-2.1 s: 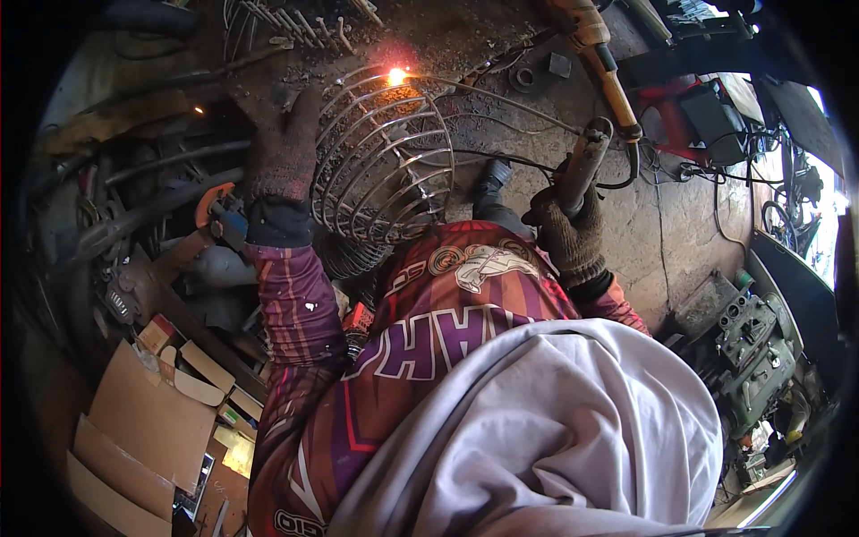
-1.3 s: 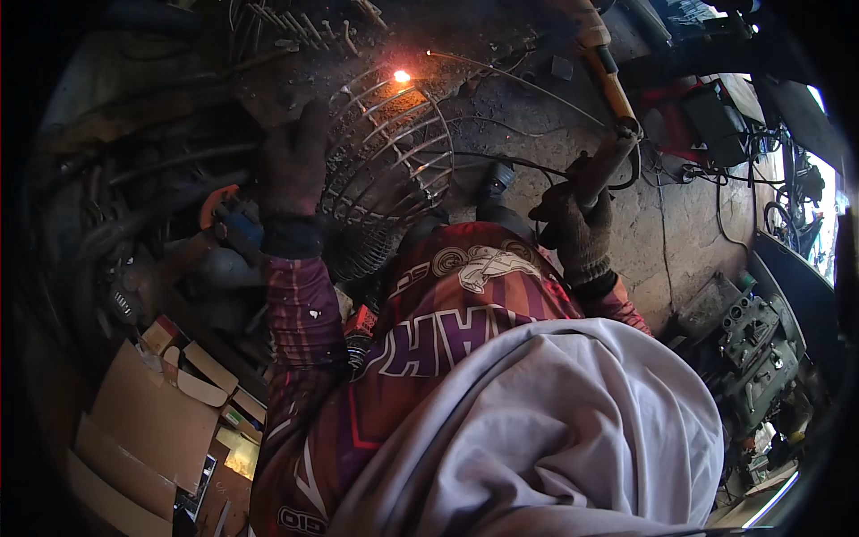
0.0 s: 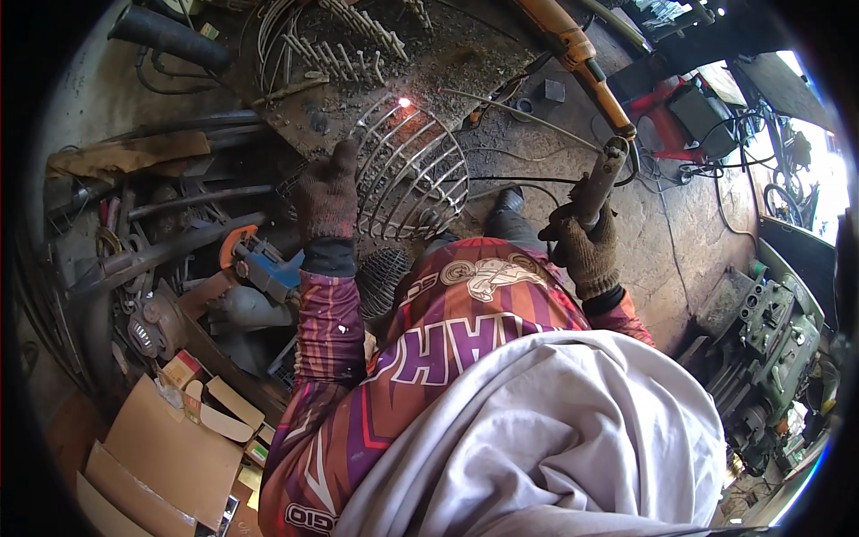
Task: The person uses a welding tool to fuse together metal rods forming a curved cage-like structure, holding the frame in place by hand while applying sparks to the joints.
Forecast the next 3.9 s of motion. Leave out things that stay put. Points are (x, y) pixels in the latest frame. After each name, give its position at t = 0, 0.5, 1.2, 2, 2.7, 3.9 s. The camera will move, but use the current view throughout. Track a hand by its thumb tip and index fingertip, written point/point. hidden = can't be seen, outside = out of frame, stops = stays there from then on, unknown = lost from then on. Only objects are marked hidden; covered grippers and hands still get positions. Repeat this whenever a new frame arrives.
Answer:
welding electrode holder with rod: (600, 180) (600, 174) (601, 194) stops
left hand: (353, 143)/(342, 171) (354, 154)/(338, 172) (369, 152)/(347, 165) (375, 161)/(347, 167) stops
right hand: (563, 217)/(568, 199) (569, 216)/(569, 199) (559, 230)/(573, 201) (558, 240)/(572, 209) stops

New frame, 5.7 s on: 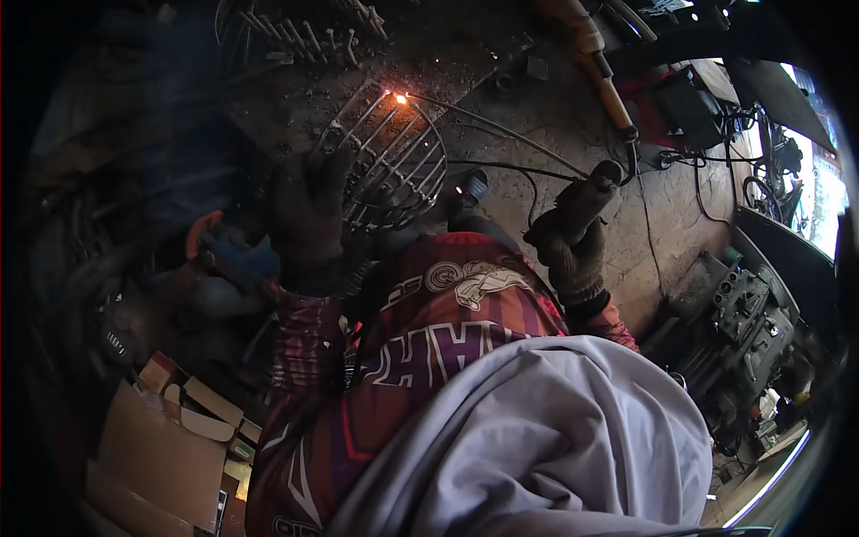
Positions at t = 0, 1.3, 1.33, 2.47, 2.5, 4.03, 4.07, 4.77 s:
welding electrode holder with rod: (591, 197) (593, 196) (591, 195) (598, 191) (598, 190) (584, 190) (584, 190) (569, 190)
left hand: (347, 156)/(321, 159) (343, 155)/(324, 166) (343, 155)/(324, 167) (326, 150)/(312, 130) (326, 151)/(312, 131) (322, 144)/(307, 121) (321, 142)/(309, 119) (332, 141)/(316, 150)
right hand: (546, 237)/(561, 194) (543, 235)/(561, 191) (542, 236)/(560, 192) (545, 230)/(559, 197) (545, 230)/(560, 195) (534, 227)/(551, 191) (536, 226)/(552, 190) (526, 234)/(543, 198)

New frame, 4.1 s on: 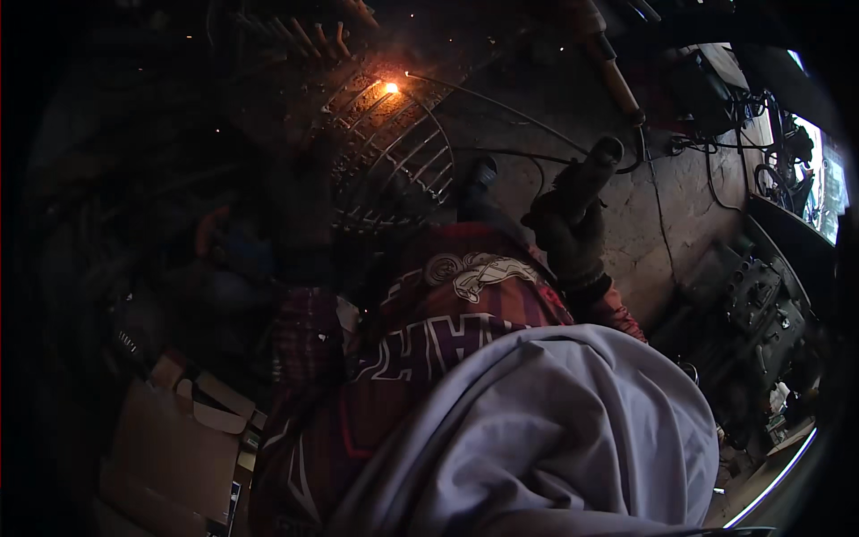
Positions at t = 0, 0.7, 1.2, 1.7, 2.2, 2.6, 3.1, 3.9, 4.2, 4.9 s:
welding electrode holder with rod: (591, 176) (575, 176) (591, 178) (577, 181) (570, 185) (568, 184) (582, 184) (567, 183) (565, 184) (577, 181)
left hand: (318, 135)/(306, 113) (329, 134)/(315, 143) (329, 131)/(319, 124) (335, 127)/(316, 151) (334, 126)/(311, 152) (334, 130)/(307, 148) (335, 126)/(317, 123) (335, 125)/(313, 148) (333, 127)/(309, 146) (335, 130)/(310, 112)
right hand: (541, 213)/(558, 176) (532, 221)/(549, 184) (541, 217)/(551, 188) (534, 220)/(548, 191) (528, 219)/(545, 185) (528, 218)/(548, 184) (534, 221)/(557, 175) (528, 217)/(544, 183) (525, 219)/(541, 186) (531, 218)/(551, 178)

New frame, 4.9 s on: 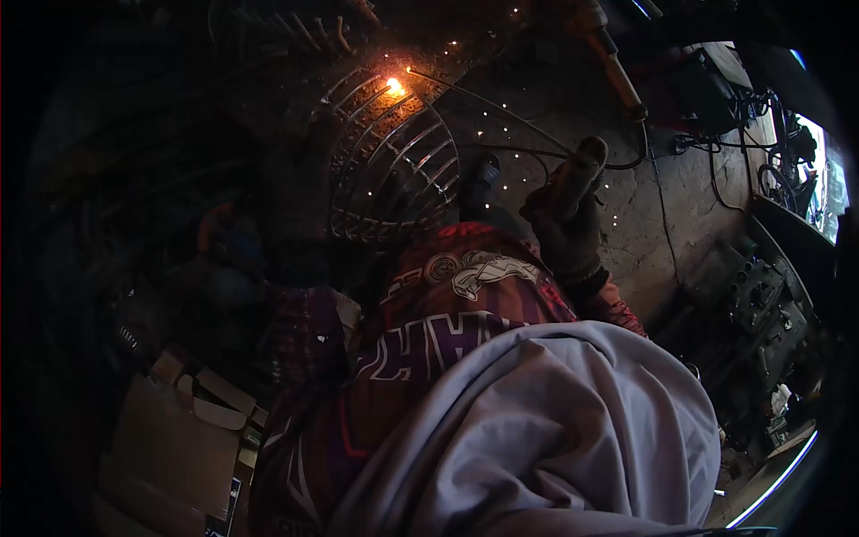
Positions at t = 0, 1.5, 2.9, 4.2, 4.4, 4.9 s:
welding electrode holder with rod: (578, 176) (580, 176) (559, 179) stops
left hand: (334, 126)/(309, 109) (336, 119)/(307, 138) (344, 107)/(302, 122) (335, 112)/(296, 142) (339, 108)/(296, 134) (332, 113)/(296, 132)
right hand: (532, 214)/(552, 174) (529, 215)/(551, 175) (518, 214)/(530, 185) (522, 209)/(536, 178) stops

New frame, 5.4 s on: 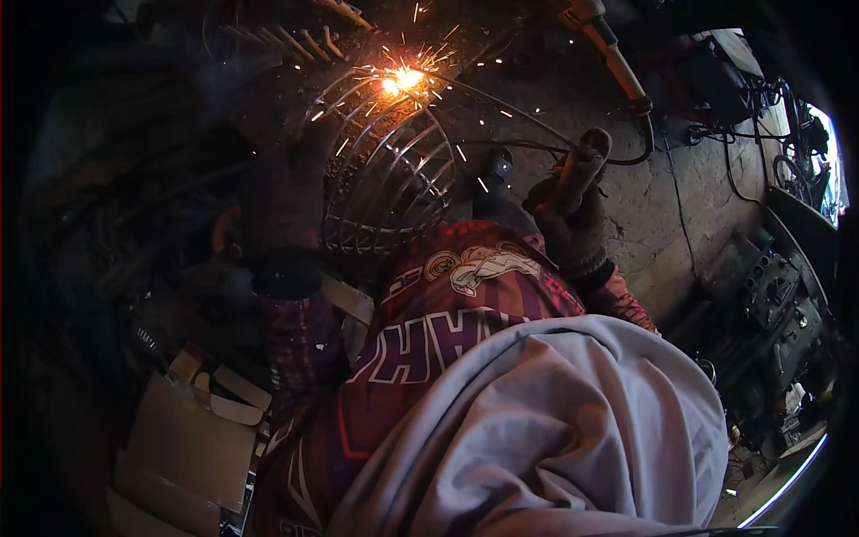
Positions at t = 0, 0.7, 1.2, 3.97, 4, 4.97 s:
left hand: (328, 123)/(305, 151) (330, 137)/(304, 141) (323, 144)/(304, 141) (328, 142)/(303, 134) stops
right hand: (535, 209)/(553, 167) (534, 211)/(545, 184) (534, 212)/(545, 187) (536, 216)/(553, 186) (535, 216)/(552, 186) (540, 212)/(556, 179)

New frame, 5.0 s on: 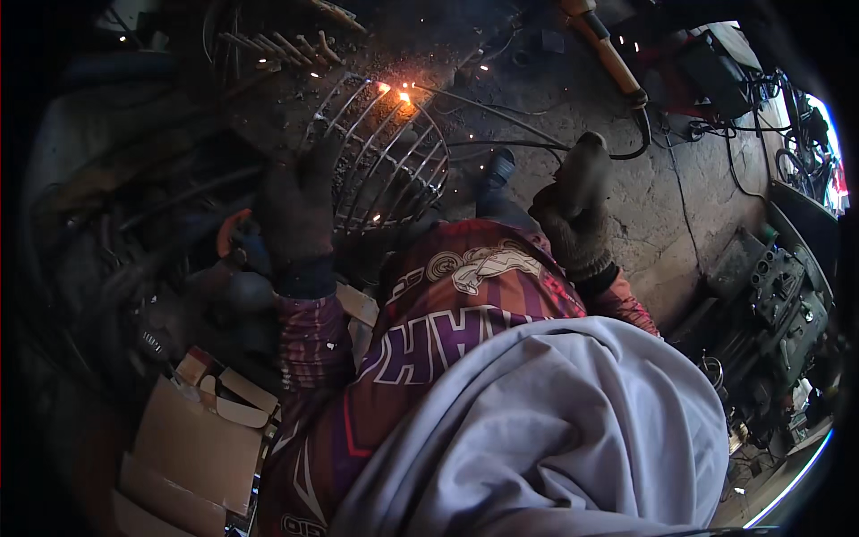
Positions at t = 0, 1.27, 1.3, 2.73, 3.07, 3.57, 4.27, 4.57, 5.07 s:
welding electrode holder with rod: (580, 172) (578, 172) (577, 172) (571, 173) (566, 172) stops
left hand: (331, 144)/(305, 134) (332, 145)/(308, 135) (331, 146)/(306, 133) (333, 144)/(310, 133) (332, 140)/(305, 152) (326, 129)/(298, 152) (320, 131)/(293, 163) (326, 125)/(299, 153) (326, 129)/(293, 142)
right hand: (541, 210)/(556, 177) (539, 210)/(556, 176) (539, 211)/(555, 177) (529, 215)/(545, 180) (532, 210)/(545, 183) (531, 211)/(543, 186) (522, 211)/(539, 184) (526, 207)/(539, 173) (527, 213)/(545, 182)

